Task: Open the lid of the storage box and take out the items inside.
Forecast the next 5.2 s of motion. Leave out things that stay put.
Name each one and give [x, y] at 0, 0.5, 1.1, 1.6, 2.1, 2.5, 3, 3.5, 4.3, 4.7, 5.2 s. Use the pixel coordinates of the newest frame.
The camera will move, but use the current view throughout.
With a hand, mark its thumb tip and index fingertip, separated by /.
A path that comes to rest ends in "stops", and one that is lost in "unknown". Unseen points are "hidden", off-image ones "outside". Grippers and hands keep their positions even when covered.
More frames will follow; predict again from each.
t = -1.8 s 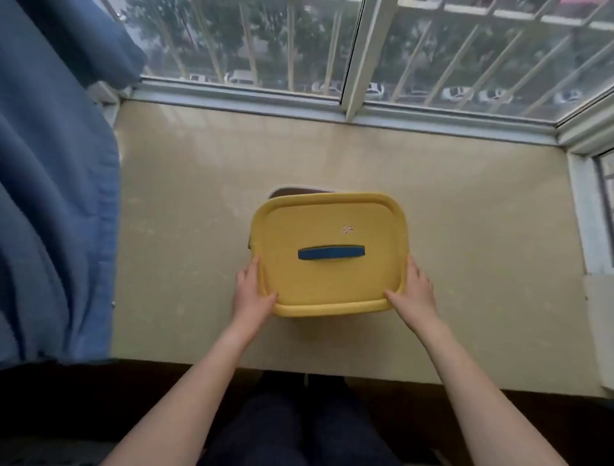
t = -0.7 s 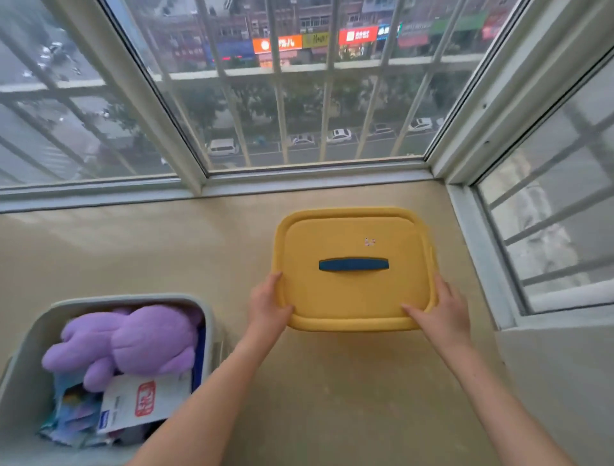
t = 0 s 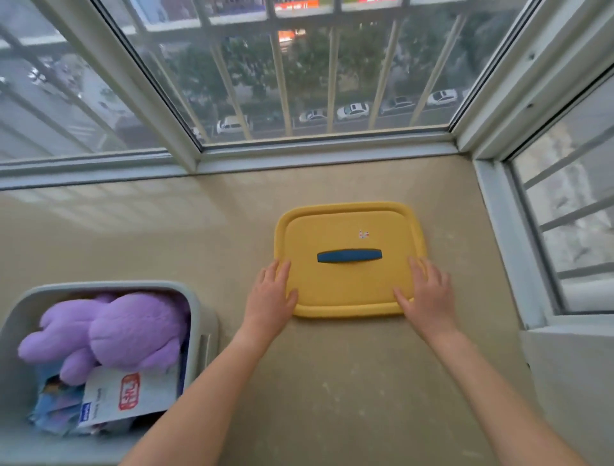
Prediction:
purple plush cat: [110, 333] [110, 333] [110, 333] [150, 323] [139, 336] [72, 347] [57, 351] [13, 348] [251, 462] [318, 395] [336, 395]
white and blue box with red label: [129, 393] [129, 393] [129, 393] [129, 393] [129, 393] [129, 393] [132, 397] [111, 402] outside [413, 413] [415, 393]
left hand: [296, 286]/[286, 258] outside/[143, 431] outside [72, 361]/[102, 305] [51, 382]/[83, 323] outside outside outside outside [338, 447]/[299, 424] [354, 461]/[318, 425]
right hand: [394, 286]/[411, 261] [253, 464]/[268, 393] outside/[100, 421] [96, 418]/[146, 384] [99, 415]/[147, 382] [116, 390]/[153, 358] [124, 398]/[139, 361] [120, 391]/[120, 370] outside/[401, 456] [436, 424]/[426, 397] [418, 420]/[428, 386]

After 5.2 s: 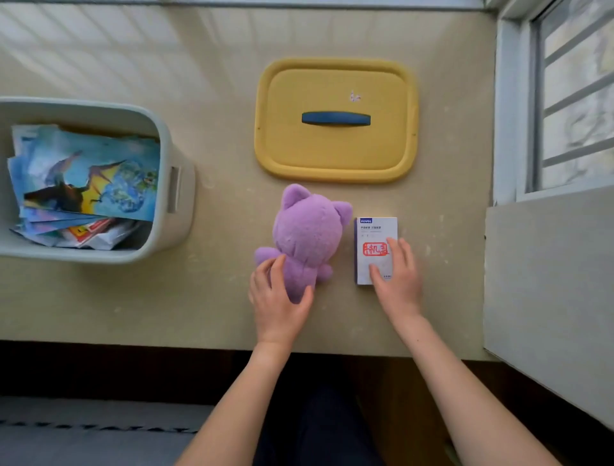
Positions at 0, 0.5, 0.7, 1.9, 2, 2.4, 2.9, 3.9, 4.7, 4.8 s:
purple plush cat: [303, 242] [307, 226] [310, 233] stops
white box with blue side: [170, 182] [170, 182] [170, 182] [170, 182] [170, 182] [170, 182] [162, 175] [42, 180] [287, 318] [335, 313]
stack of dinosaur picture cards: [86, 178] [86, 178] [86, 178] [86, 178] [86, 178] [86, 178] [65, 175] outside [35, 274] [101, 288]
left hand: [311, 287]/[283, 259] [310, 268]/[288, 244] [285, 259]/[269, 233] outside outside [27, 199]/[3, 163] [21, 194]/[11, 165] outside outside [53, 304]/[21, 245]
right hand: [373, 269]/[389, 245] [367, 258]/[386, 232] [373, 239]/[388, 214] outside/[58, 223] [27, 242]/[71, 211] [123, 206]/[138, 174] [149, 206]/[156, 174] [34, 223]/[23, 168] [269, 358]/[299, 318] [322, 351]/[351, 310]

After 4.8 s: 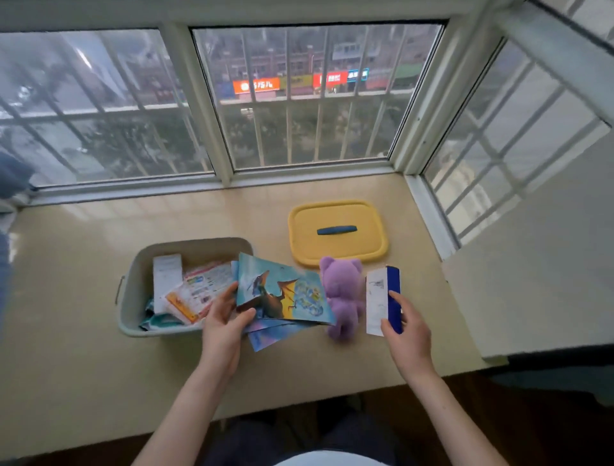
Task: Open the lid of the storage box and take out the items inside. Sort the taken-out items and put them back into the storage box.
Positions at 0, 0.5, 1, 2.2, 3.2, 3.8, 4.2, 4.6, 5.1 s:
white box with blue side: [383, 301] [418, 295] [390, 290] stops
stack of dinosaur picture cards: [281, 296] [347, 296] [332, 305] [291, 360] [257, 368] stops
left hand: [253, 313]/[241, 284] [330, 313]/[315, 287] [313, 324]/[299, 301] [270, 384]/[252, 360] [219, 386]/[207, 366] [139, 366]/[136, 345] [130, 330]/[126, 308] [153, 289]/[148, 270] [164, 285]/[158, 264]
right hand: [383, 321]/[391, 294] [426, 307]/[428, 285] [405, 300]/[402, 283] [354, 328]/[355, 312] [286, 354]/[287, 336] [252, 326]/[252, 301] [208, 310]/[218, 286] [213, 289]/[223, 277] [202, 292]/[221, 274]

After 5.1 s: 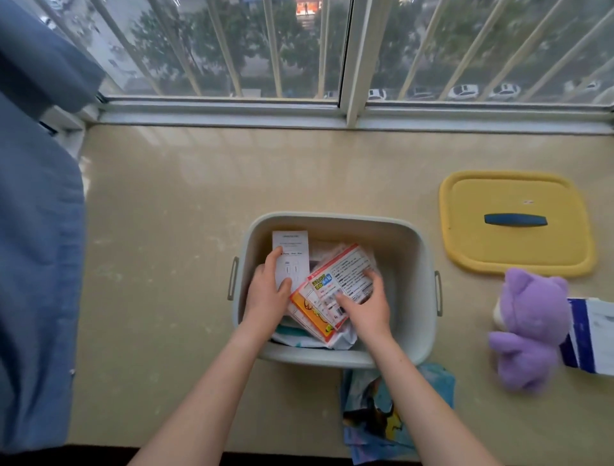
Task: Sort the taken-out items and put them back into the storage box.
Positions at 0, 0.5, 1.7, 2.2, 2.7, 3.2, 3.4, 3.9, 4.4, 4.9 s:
orange and white plastic packets: [333, 290] [328, 284] [325, 449] [249, 463] [267, 394] [267, 393] [268, 402] stops
slim white carton: [292, 260] [291, 264] [169, 453] [156, 441] [195, 399] [196, 399] [202, 415] stops
left hand: [287, 277]/[279, 246] [291, 282]/[284, 250] [163, 454]/[140, 407] [149, 447]/[143, 404] [190, 408]/[185, 377] [188, 408]/[183, 376] [165, 417]/[166, 383] outside/[145, 411] [279, 336]/[274, 292] [302, 295]/[285, 249]
right hand: [337, 295]/[362, 270] [334, 302]/[347, 262] outside/[347, 421] outside/[264, 445] [273, 413]/[277, 380] [273, 408]/[287, 374] [263, 423]/[279, 389] outside/[326, 447] [383, 347]/[396, 313] [363, 280]/[367, 253]

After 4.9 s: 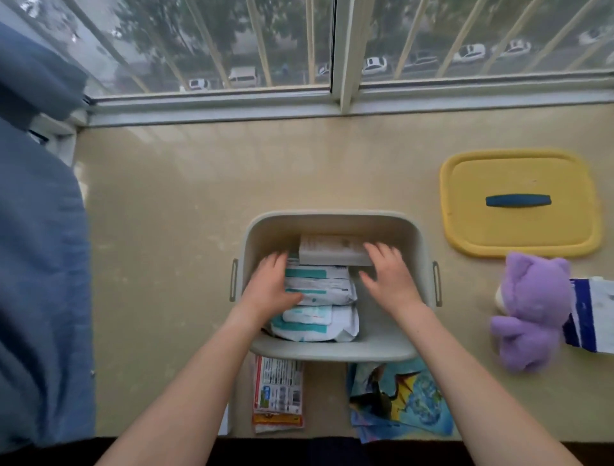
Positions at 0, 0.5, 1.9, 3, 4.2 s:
slim white carton with gray print: [335, 251] [335, 250] [337, 262] [281, 378] [216, 384]
white and teal wipes pack with barcode: [317, 284] [316, 284] [306, 289] [122, 443] [150, 398]
left hand: [303, 292]/[284, 246] [309, 292]/[297, 253] [309, 297]/[291, 270] outside [146, 424]/[118, 394]
right hand: [362, 273]/[366, 245] [356, 264]/[360, 246] [351, 287]/[367, 254] [287, 447]/[322, 394] [183, 418]/[234, 402]

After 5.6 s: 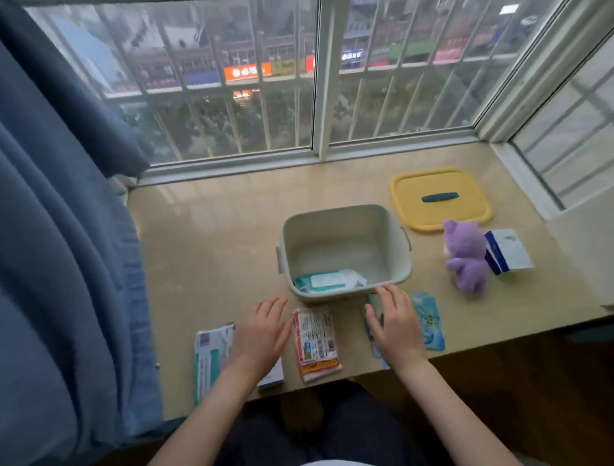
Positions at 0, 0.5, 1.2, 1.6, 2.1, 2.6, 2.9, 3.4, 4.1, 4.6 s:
white and teal wipes pack marked 75: [329, 282] [329, 282] [332, 282] [332, 281] [330, 280] [331, 277] [333, 253] [304, 288] [187, 390] [212, 365]
left hand: [290, 317]/[283, 302] [328, 277]/[319, 263] [343, 290]/[328, 266] [339, 287]/[326, 266] [338, 286]/[327, 264] [339, 282]/[327, 267] [343, 261]/[325, 248] [320, 296]/[291, 289] [199, 385]/[165, 393] [224, 355]/[194, 367]
right hand: [370, 305]/[377, 291] [387, 264]/[388, 256] [394, 266]/[393, 257] [395, 267]/[393, 257] [395, 266]/[392, 254] [396, 264]/[403, 243] [395, 259]/[401, 239] [375, 269]/[372, 248] [269, 349]/[273, 320] [272, 357]/[279, 332]

